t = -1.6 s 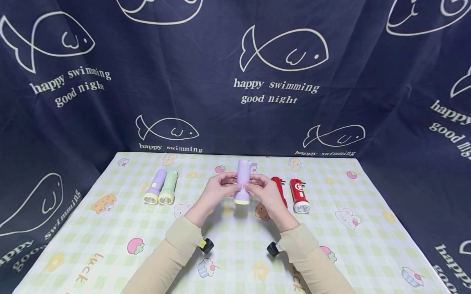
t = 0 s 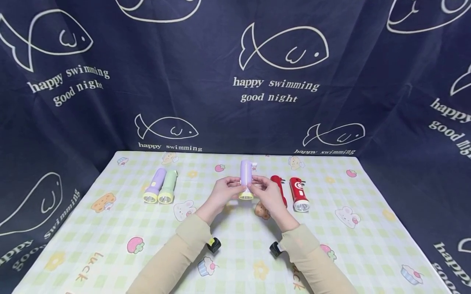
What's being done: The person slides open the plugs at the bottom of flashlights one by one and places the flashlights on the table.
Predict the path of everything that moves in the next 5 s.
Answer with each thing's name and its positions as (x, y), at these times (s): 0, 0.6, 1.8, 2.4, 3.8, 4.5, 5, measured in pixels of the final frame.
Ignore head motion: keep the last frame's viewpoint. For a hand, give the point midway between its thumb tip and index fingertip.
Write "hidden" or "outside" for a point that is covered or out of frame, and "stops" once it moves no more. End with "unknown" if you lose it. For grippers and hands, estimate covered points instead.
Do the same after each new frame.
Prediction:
purple flashlight: (246, 180) (249, 183) (251, 189) stops
left hand: (248, 184) (252, 189) (255, 194) (253, 192) (198, 169) (171, 173) (173, 176)
right hand: (254, 181) (257, 186) (260, 190) (261, 188) (210, 172) (194, 178) (187, 188)

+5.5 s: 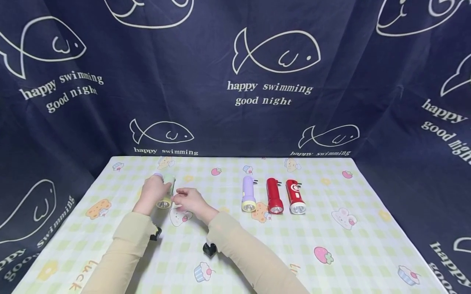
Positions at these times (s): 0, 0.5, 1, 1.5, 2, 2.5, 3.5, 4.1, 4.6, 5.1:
light green flashlight: (168, 193) (169, 188) (171, 188) (174, 192) (178, 190) (183, 190) (191, 188) (193, 187) (198, 190) (200, 192)
left hand: (170, 186) (171, 186) (171, 186) (175, 188) (180, 188) (186, 185) (191, 179) (193, 178) (198, 181) (201, 182)
right hand: (177, 196) (175, 198) (176, 199) (180, 198) (181, 196) (186, 195) (195, 194) (199, 194) (202, 191) (205, 191)

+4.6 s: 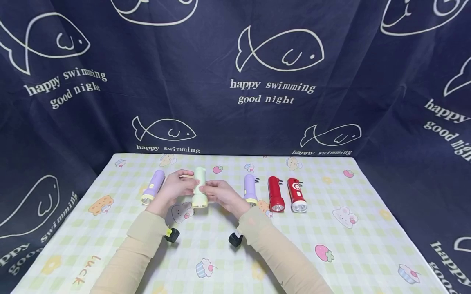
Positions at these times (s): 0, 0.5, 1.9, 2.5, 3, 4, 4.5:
light green flashlight: (200, 188) (202, 189) (208, 194) (210, 198) (211, 198) (214, 197) (219, 193)
left hand: (200, 179) (203, 180) (208, 176) (212, 180) (212, 181) (214, 178) (218, 175)
right hand: (204, 188) (207, 189) (213, 188) (217, 183) (217, 183) (218, 181) (221, 179)

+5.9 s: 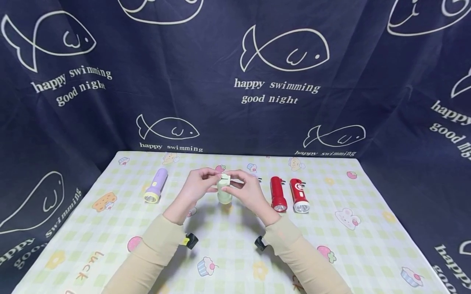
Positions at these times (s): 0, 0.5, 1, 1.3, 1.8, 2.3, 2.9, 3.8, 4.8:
light green flashlight: (224, 190) (226, 191) (227, 191) (228, 192) (228, 190) (229, 189) (228, 190) (226, 182) (227, 177)
right hand: (227, 181) (229, 183) (229, 184) (228, 184) (233, 178) (235, 172) (235, 173) (233, 184) (233, 180)

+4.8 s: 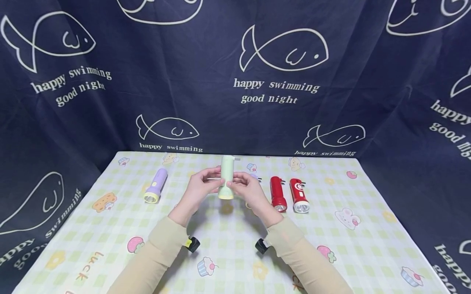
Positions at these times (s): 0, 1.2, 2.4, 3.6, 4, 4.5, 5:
light green flashlight: (227, 177) (227, 177) (226, 183) (228, 188) stops
left hand: (227, 175) (226, 183) (227, 189) (230, 191) (231, 191) (227, 190) (211, 179)
right hand: (233, 180) (234, 180) (232, 189) (234, 192) (234, 193) (234, 188) (222, 179)

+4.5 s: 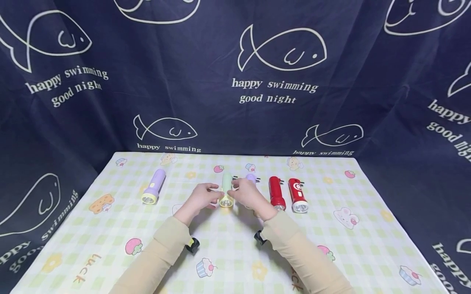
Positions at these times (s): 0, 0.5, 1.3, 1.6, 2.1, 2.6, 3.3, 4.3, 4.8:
purple flashlight: (154, 186) (154, 186) (154, 186) (154, 186) (154, 186) (155, 187) (155, 187) (162, 181) (169, 177)
left hand: (225, 191) (209, 180) (167, 167) (159, 169) (150, 177) (149, 183) (153, 187) (162, 181) (169, 176)
right hand: (233, 188) (221, 179) (187, 174) (177, 177) (167, 188) (161, 198) (159, 201) (170, 191) (179, 185)

